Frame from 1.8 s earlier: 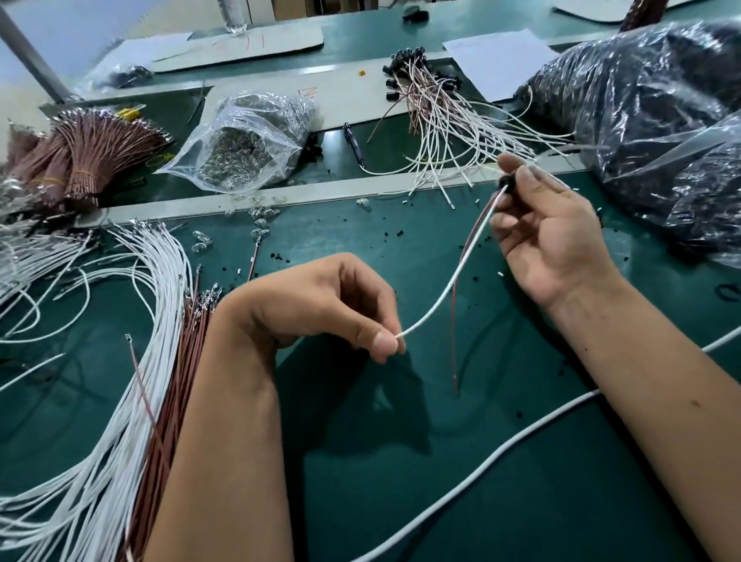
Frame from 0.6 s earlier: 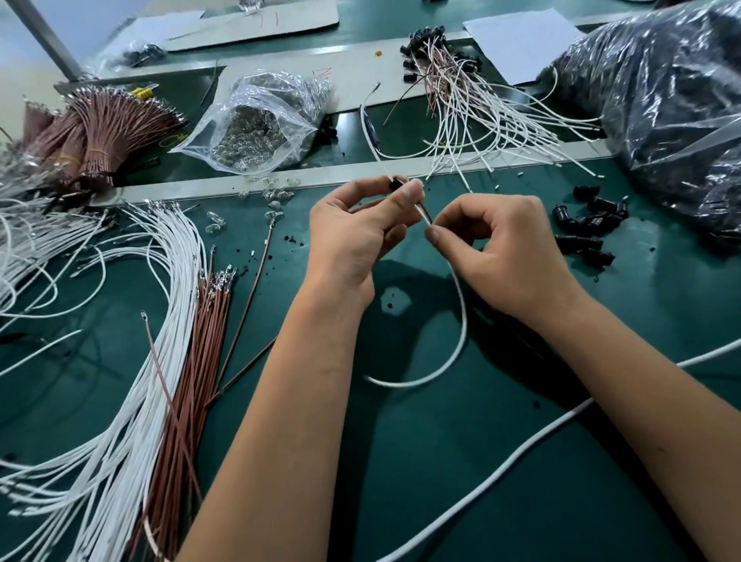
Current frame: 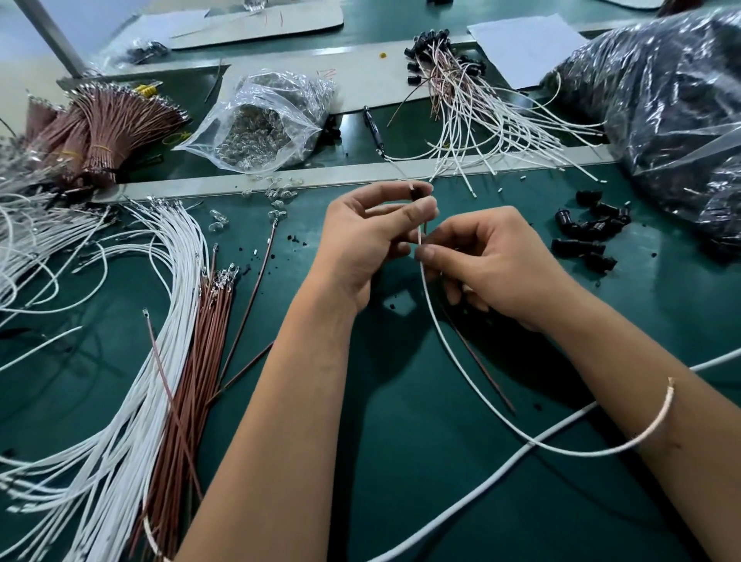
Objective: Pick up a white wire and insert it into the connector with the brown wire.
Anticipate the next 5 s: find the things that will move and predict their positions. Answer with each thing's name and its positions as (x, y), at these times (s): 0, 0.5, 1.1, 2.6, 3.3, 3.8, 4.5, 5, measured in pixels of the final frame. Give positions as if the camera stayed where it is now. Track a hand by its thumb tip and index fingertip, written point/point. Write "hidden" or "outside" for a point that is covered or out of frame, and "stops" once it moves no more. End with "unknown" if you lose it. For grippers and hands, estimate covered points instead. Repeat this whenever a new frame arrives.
black connector: (417, 193) (431, 190) (431, 196) (430, 181) (428, 182) (435, 181) (449, 190) (455, 193)
white wire: (486, 402) (500, 445) (499, 445) (477, 441) (462, 431) stops
brown wire: (461, 336) (443, 316) (441, 309) (441, 304) (445, 304) (442, 297) (445, 275) (445, 271)
left hand: (431, 208)/(427, 196) (442, 212)/(439, 191) (430, 195)/(431, 200) (436, 208)/(426, 194) (439, 204)/(425, 196) (440, 204)/(430, 195) (450, 219)/(442, 191) (456, 220)/(450, 170)
right hand: (416, 246)/(426, 265) (420, 242)/(425, 260) (435, 228)/(434, 252) (429, 235)/(431, 253) (437, 223)/(428, 235) (436, 222)/(432, 238) (436, 213)/(441, 233) (439, 208)/(445, 232)

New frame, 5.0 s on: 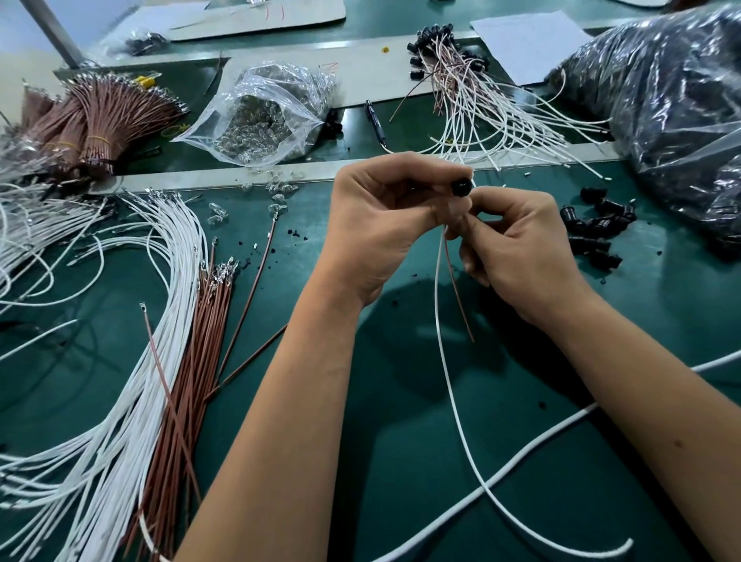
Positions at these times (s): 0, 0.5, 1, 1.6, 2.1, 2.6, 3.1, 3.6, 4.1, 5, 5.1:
black connector: (461, 187) (463, 192) (466, 196) (464, 189) (459, 191) (310, 151) (207, 191) (452, 198) (462, 214) (463, 228) (464, 228)
white wire: (460, 429) (461, 428) (459, 422) (454, 422) (450, 424) (383, 408) (375, 397) (380, 440) (375, 434) (374, 440) (374, 441)
brown wire: (449, 267) (449, 270) (439, 271) (436, 275) (448, 276) (377, 262) (318, 287) (377, 329) (383, 317) (375, 320) (376, 320)
small metal spring: (277, 209) (277, 209) (277, 209) (277, 209) (277, 209) (332, 203) (396, 198) (470, 191) (478, 209) (473, 224) (474, 224)
left hand: (461, 215)/(455, 163) (462, 220)/(456, 167) (472, 225)/(467, 181) (468, 223)/(462, 186) (466, 222)/(457, 190) (326, 159)/(316, 161) (223, 189)/(214, 195) (442, 213)/(444, 206) (451, 228)/(459, 211) (456, 239)/(456, 224) (457, 239)/(460, 222)
right hand: (443, 202)/(450, 226) (446, 211)/(456, 235) (468, 201)/(457, 203) (458, 203)/(457, 215) (443, 209)/(451, 227) (369, 186)/(376, 209) (274, 205)/(270, 208) (477, 185)/(479, 184) (475, 207)/(475, 201) (470, 230)/(473, 229) (469, 233)/(472, 230)

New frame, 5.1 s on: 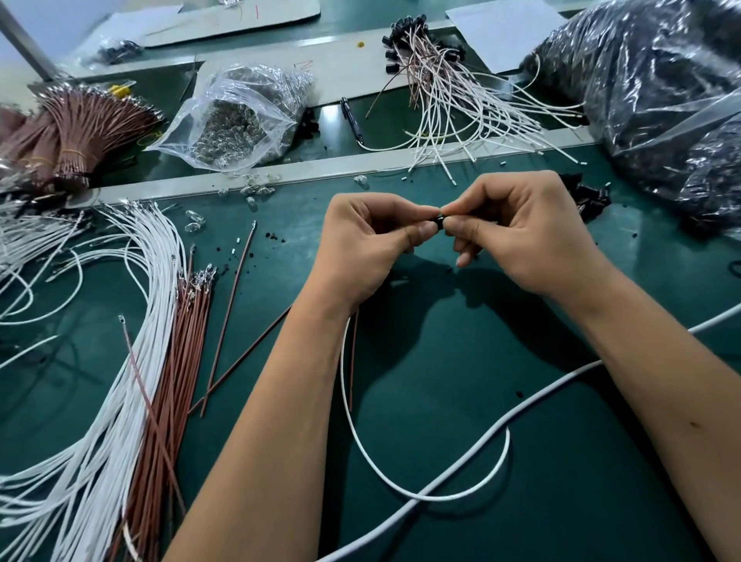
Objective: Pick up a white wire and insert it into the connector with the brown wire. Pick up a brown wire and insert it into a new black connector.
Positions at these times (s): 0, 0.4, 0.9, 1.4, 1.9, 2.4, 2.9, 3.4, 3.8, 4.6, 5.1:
black connector: (438, 221) (442, 212) (447, 162) (415, 76) hidden hidden hidden hidden hidden hidden hidden
white wire: (358, 438) (356, 438) (373, 440) (535, 192) (458, 129) hidden hidden hidden hidden hidden hidden
brown wire: (355, 319) (359, 320) (405, 314) (475, 150) hidden hidden hidden hidden hidden hidden hidden
black connector: hidden hidden hidden hidden hidden hidden hidden hidden (555, 229) (165, 232) (256, 161)
brown wire: (272, 327) (272, 327) (272, 327) (272, 327) (272, 327) (272, 327) (272, 327) (272, 327) (272, 327) (191, 393) (343, 149)
left hand: (432, 232)/(433, 216) (432, 223)/(430, 212) (438, 183)/(436, 177) (414, 75)/(419, 90) (434, 88)/(440, 81) (305, 175)/(309, 165) (206, 249)/(216, 231) (465, 235)/(481, 216) (524, 231)/(537, 205) (155, 242)/(167, 223) (264, 167)/(261, 166)
right hand: (443, 226)/(446, 223) (454, 202)/(451, 207) (457, 174)/(445, 200) (416, 83)/(414, 80) (415, 82)/(435, 83) (353, 134)/(353, 137) (267, 229)/(260, 222) (514, 216)/(509, 205) (572, 256)/(583, 237) (274, 328)/(261, 321) (390, 181)/(364, 168)

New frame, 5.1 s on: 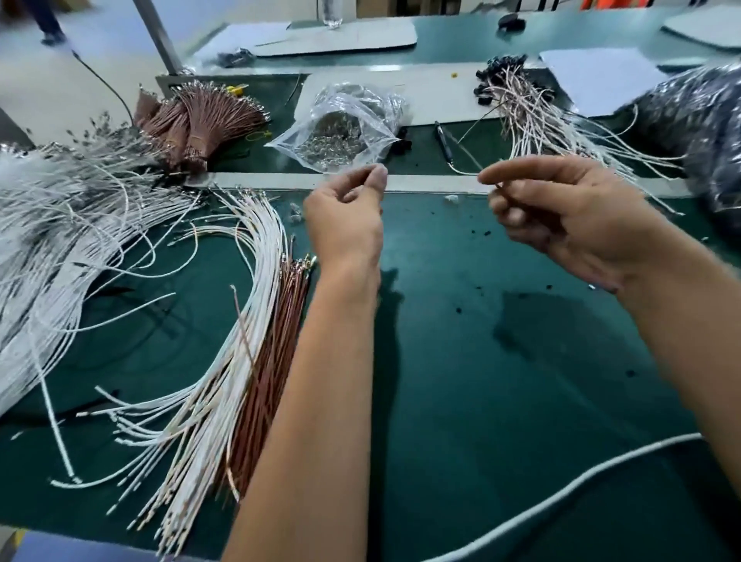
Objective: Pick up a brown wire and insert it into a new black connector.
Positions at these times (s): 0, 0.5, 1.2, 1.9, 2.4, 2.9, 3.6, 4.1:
black connector: (377, 169) (496, 235) (500, 236) (501, 234) (506, 233) (510, 233) (524, 226) (530, 223)
brown wire: (484, 170) (667, 181) (678, 182) (679, 183) (672, 199) (675, 200) (663, 208) (644, 210)
left hand: (383, 176)/(380, 174) (505, 248)/(501, 228) (508, 248)/(497, 237) (508, 246)/(496, 237) (513, 248)/(503, 237) (516, 248)/(505, 238) (523, 241)/(513, 222) (529, 242)/(520, 220)
right hand: (502, 204)/(484, 189) (605, 190)/(574, 207) (631, 181)/(599, 198) (622, 185)/(593, 202) (552, 222)/(555, 225) (558, 218)/(559, 221) (564, 218)/(561, 215) (568, 217)/(562, 217)

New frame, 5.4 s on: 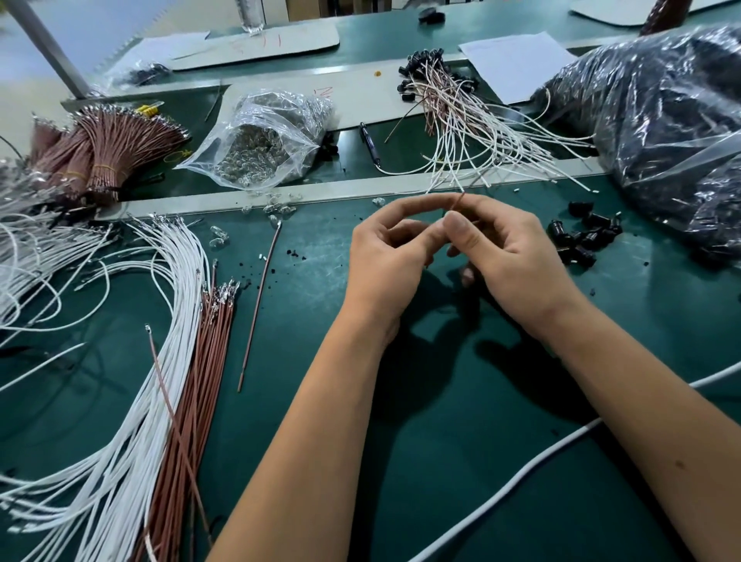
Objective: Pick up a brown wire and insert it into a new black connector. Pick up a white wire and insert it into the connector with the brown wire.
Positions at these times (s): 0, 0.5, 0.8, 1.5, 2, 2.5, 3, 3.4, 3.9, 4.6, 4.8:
black connector: (447, 217) (429, 209) (320, 150) (197, 199) (109, 234) (292, 232) (443, 231) (419, 215) (426, 221) (470, 212) (469, 210)
brown wire: (459, 197) (370, 139) (358, 235) (175, 370) (165, 342) (300, 318) (333, 286) (358, 263) (388, 236) (420, 251) (419, 264)
white wire: hidden hidden hidden (198, 316) (180, 284) (388, 222) (464, 235) (455, 209) (554, 161) (560, 178) (564, 178)
left hand: (449, 226)/(450, 210) (439, 218)/(432, 212) (329, 161)/(322, 158) (116, 260)/(101, 257) (131, 238)/(116, 234) (361, 234)/(353, 223) (447, 242)/(438, 234) (424, 228)/(418, 215) (431, 243)/(424, 221) (451, 245)/(442, 236) (450, 241)/(445, 237)
right hand: (446, 218)/(433, 209) (432, 239)/(436, 249) (407, 324)/(417, 332) (184, 250)/(188, 246) (143, 200)/(163, 208) (372, 82)/(374, 103) (465, 199)/(491, 223) (485, 267)/(513, 281) (496, 200)/(485, 182) (482, 203)/(468, 208) (480, 210)/(465, 209)

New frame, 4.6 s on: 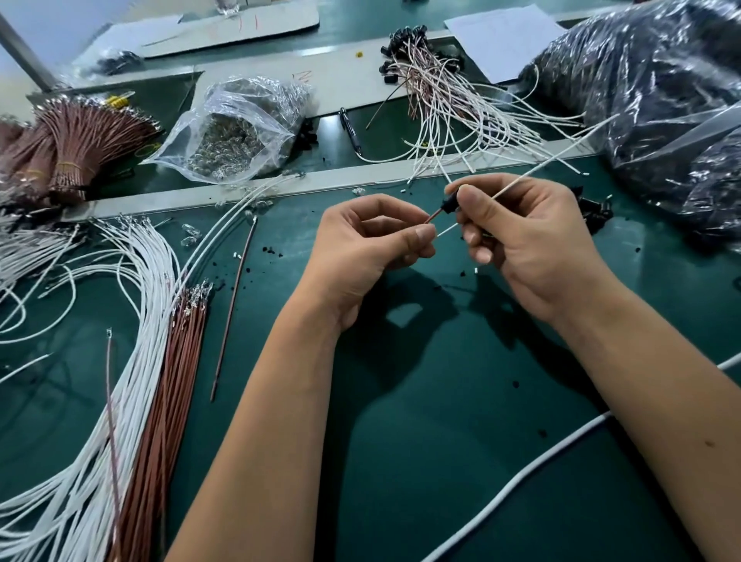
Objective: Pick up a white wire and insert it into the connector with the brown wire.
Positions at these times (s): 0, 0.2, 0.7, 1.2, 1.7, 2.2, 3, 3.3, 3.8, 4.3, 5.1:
black connector: (450, 203) (449, 200) (446, 203) (448, 197) (441, 204) (433, 214) (443, 204) (445, 209) (417, 207) (419, 213) (427, 222)
brown wire: (399, 246) (398, 259) (395, 271) (393, 274) (387, 279) (398, 281) (394, 286) (390, 295) hidden hidden hidden
white wire: (544, 163) (548, 163) (560, 151) (568, 156) (592, 166) (617, 233) (614, 240) (612, 261) (610, 263) (612, 141) (608, 231)
left hand: (431, 239)/(421, 229) (431, 234)/(425, 231) (433, 229)/(433, 225) (433, 230)/(429, 225) (433, 235)/(423, 224) (429, 239)/(421, 228) (431, 239)/(423, 231) (427, 247)/(420, 244) (414, 225)/(408, 197) (415, 232)/(422, 213) (424, 239)/(429, 214)
right hand: (462, 193)/(448, 198) (460, 201)/(445, 199) (442, 206)/(443, 206) (447, 203)/(444, 200) (435, 210)/(437, 204) (429, 220)/(430, 210) (440, 213)/(435, 207) (441, 215)/(435, 213) (443, 223)/(442, 189) (488, 159)/(480, 161) (459, 182)/(455, 184)

